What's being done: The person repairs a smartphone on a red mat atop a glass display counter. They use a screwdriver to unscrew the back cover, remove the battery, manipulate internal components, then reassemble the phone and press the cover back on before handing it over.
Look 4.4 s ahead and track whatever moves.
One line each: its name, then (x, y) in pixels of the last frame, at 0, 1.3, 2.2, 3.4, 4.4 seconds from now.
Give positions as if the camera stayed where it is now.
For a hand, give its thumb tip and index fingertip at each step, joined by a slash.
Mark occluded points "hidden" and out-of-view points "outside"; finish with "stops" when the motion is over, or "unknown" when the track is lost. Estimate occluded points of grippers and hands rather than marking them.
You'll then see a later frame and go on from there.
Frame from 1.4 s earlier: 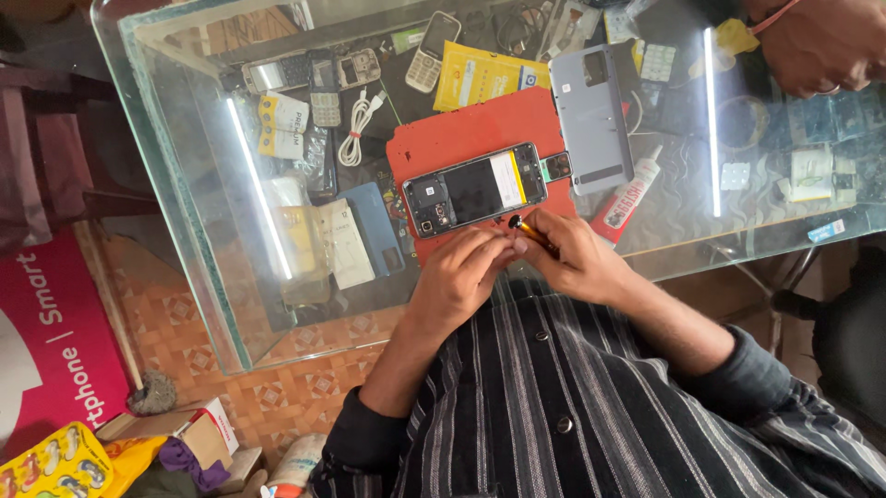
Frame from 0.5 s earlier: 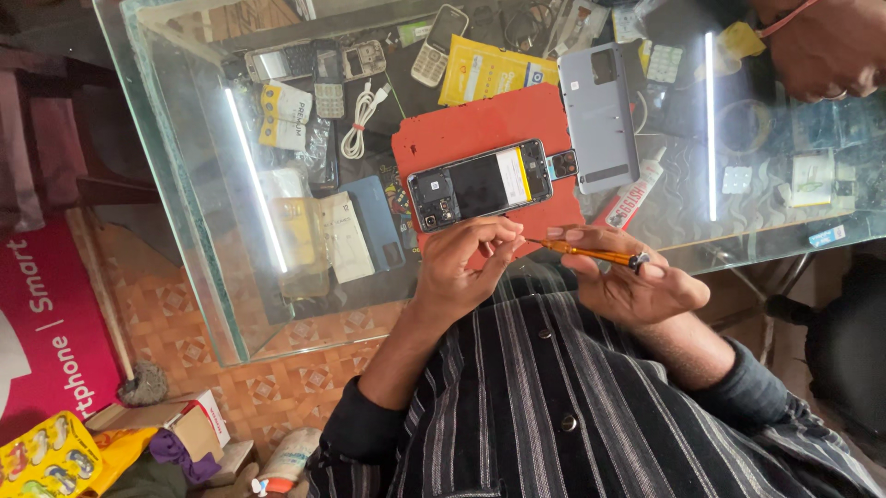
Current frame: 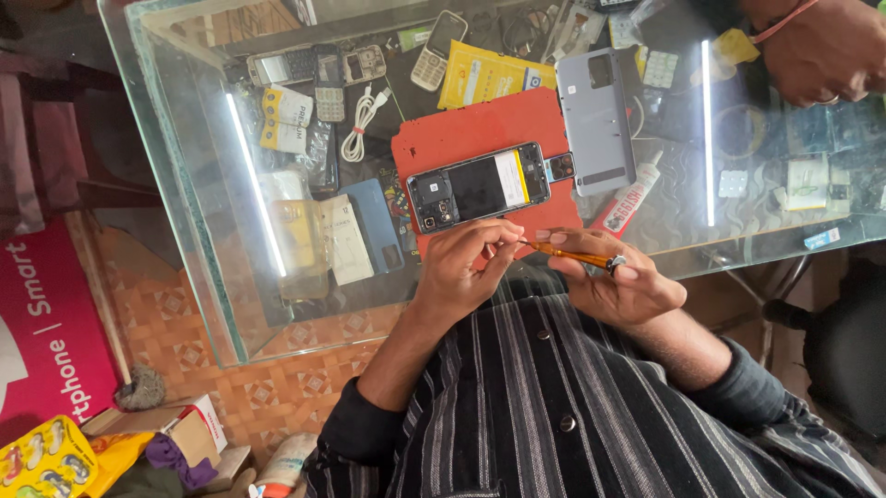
orange precision screwdriver: (574, 255) (567, 148) (559, 145) (655, 113) (581, 179)
left hand: (516, 243)/(509, 236) (511, 186)/(525, 153) (516, 198)/(512, 157) (517, 196)/(510, 159) (543, 217)/(540, 197)
right hand: (554, 263)/(584, 246) (544, 159)/(585, 142) (546, 155)/(586, 132) (633, 121)/(640, 101) (575, 195)/(584, 193)

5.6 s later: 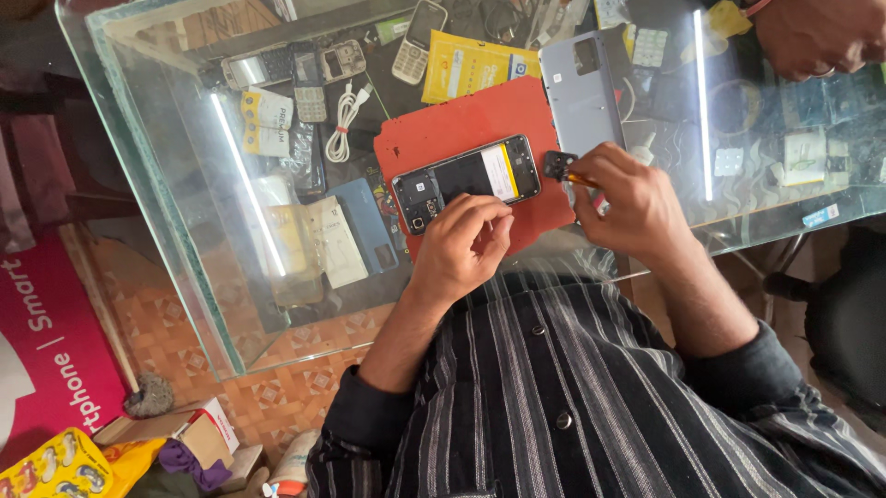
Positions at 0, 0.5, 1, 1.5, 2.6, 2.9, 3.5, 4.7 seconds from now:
orange precision screwdriver: (581, 180) (624, 192) (586, 223) (557, 160) (536, 133) (530, 132) (524, 134) (647, 95)
left hand: (507, 221)/(504, 212) (527, 221)/(519, 216) (534, 227)/(525, 215) (510, 178)/(520, 162) (527, 215)/(491, 148) (523, 210)/(491, 146) stops
right hand: (586, 181)/(583, 166) (612, 194)/(691, 166) (568, 233)/(634, 233) (558, 169)/(592, 165) (516, 142)/(558, 111) (511, 144)/(553, 117) (515, 163)/(546, 137) (617, 95)/(625, 89)

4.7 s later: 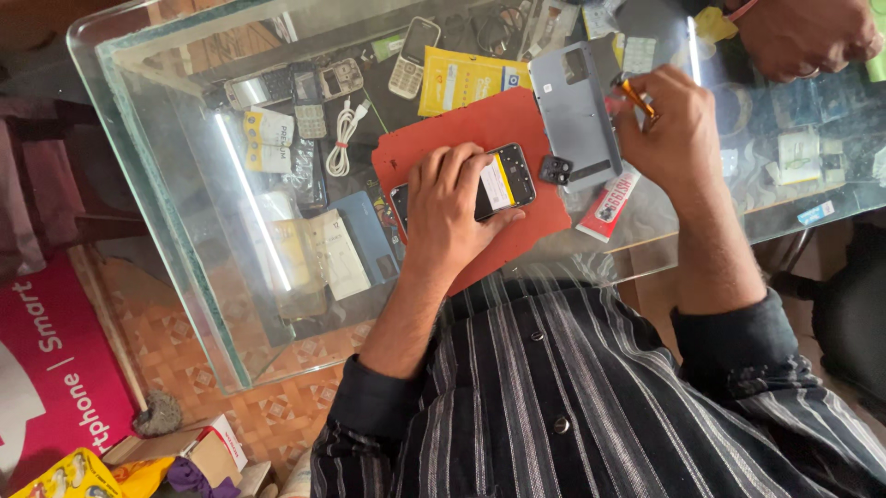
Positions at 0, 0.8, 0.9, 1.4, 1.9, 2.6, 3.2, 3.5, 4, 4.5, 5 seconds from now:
orange precision screwdriver: (638, 101) (542, 198) (533, 221) (564, 209) (581, 247) (547, 232) (543, 174) (538, 172) (537, 170) (521, 172) (526, 176)
left hand: (521, 217)/(486, 158) (513, 229)/(505, 211) (516, 239)/(511, 225) (505, 243)/(509, 231) (524, 251)/(513, 239) (519, 241)/(514, 231) (495, 211)/(525, 182) (484, 207)/(524, 174) (487, 210)/(522, 174) (522, 214)/(486, 155) (520, 213)/(488, 155)
right hand: (609, 103)/(616, 97) (540, 201)/(549, 203) (528, 225)/(539, 228) (562, 221)/(558, 218) (565, 251)/(614, 242) (542, 243)/(580, 233) (541, 179)/(564, 165) (539, 173)/(559, 157) (538, 172)/(559, 152) (510, 191)/(537, 157) (518, 176)/(541, 160)

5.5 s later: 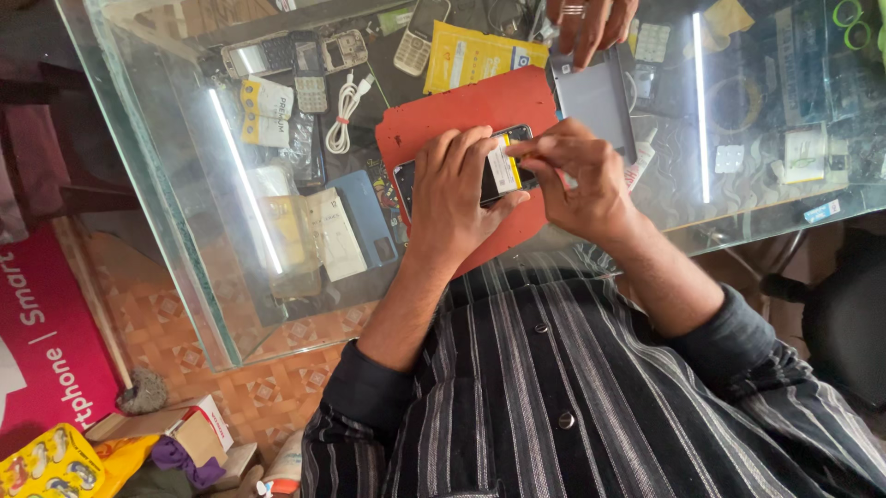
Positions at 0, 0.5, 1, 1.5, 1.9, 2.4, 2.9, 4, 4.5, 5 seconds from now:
orange precision screwdriver: (529, 156) (538, 150) (573, 133) (683, 133) (591, 181) (528, 257) (488, 257) (430, 193) (416, 194) (403, 203)
left hand: (529, 197)/(491, 138) (525, 198)/(491, 141) (520, 181)/(516, 156) (512, 167)/(505, 161) (454, 226)/(428, 213) (484, 262)/(442, 247) (462, 249)/(427, 240) (452, 216)/(387, 168) (440, 221)/(388, 170) (437, 211)/(386, 173)
right hand: (524, 156)/(549, 137) (530, 177)/(550, 148) (558, 155)/(607, 113) (645, 143)/(737, 112) (574, 196)/(642, 176) (512, 272)/(518, 253) (483, 255)/(485, 254) (435, 198)/(431, 182) (421, 203)/(411, 178) (419, 223)/(393, 202)

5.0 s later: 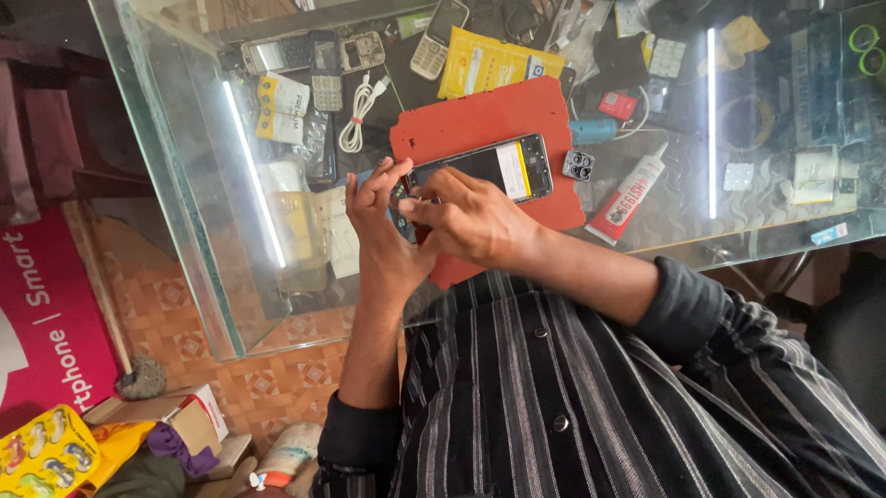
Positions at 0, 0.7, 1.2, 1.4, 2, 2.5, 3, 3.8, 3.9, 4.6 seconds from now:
orange precision screwdriver: (413, 205) (664, 112) (713, 158) (689, 147) (621, 193) (608, 202) (563, 159) (555, 148) (551, 148) (545, 142)
left hand: (445, 214)/(397, 174) (484, 145)/(496, 123) (558, 96)/(555, 101) (557, 88)/(555, 80) (531, 197)/(498, 179) (538, 198)/(502, 174) (529, 171)/(509, 144) (500, 181)/(507, 144) (507, 180)/(509, 141) (530, 209)/(517, 166)
right hand: (427, 225)/(403, 204) (601, 132)/(695, 114) (690, 156)/(786, 147) (659, 161)/(750, 147) (595, 191)/(680, 200) (579, 201)/(664, 211) (561, 171)/(597, 161) (550, 153)/(577, 134) (533, 155)/(573, 129) (534, 150)/(560, 126)

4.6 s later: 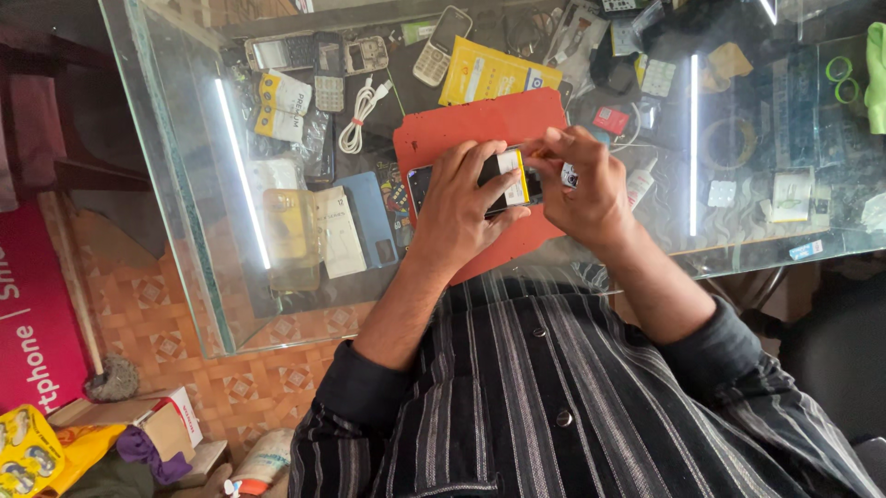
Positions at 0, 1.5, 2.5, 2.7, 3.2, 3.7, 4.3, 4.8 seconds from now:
orange precision screwdriver: (543, 152) (584, 116) (468, 212) (474, 205) (470, 198) (469, 207) (476, 206) (482, 209)
black smartphone with exposed battery: (475, 185) (479, 182) (499, 174) stops
left hand: (525, 217)/(513, 174) (522, 219)/(512, 173) (461, 233)/(442, 180) (454, 230)/(445, 198) (449, 231)/(438, 187) (452, 230)/(444, 192) (449, 227)/(448, 202) (451, 220)/(449, 206)
right hand: (531, 160)/(558, 137) (570, 134)/(606, 98) (491, 216)/(472, 208) (481, 222)/(464, 196) (471, 218)/(465, 190) (473, 223)/(460, 203) (473, 221)/(468, 199) (474, 214)/(467, 201)

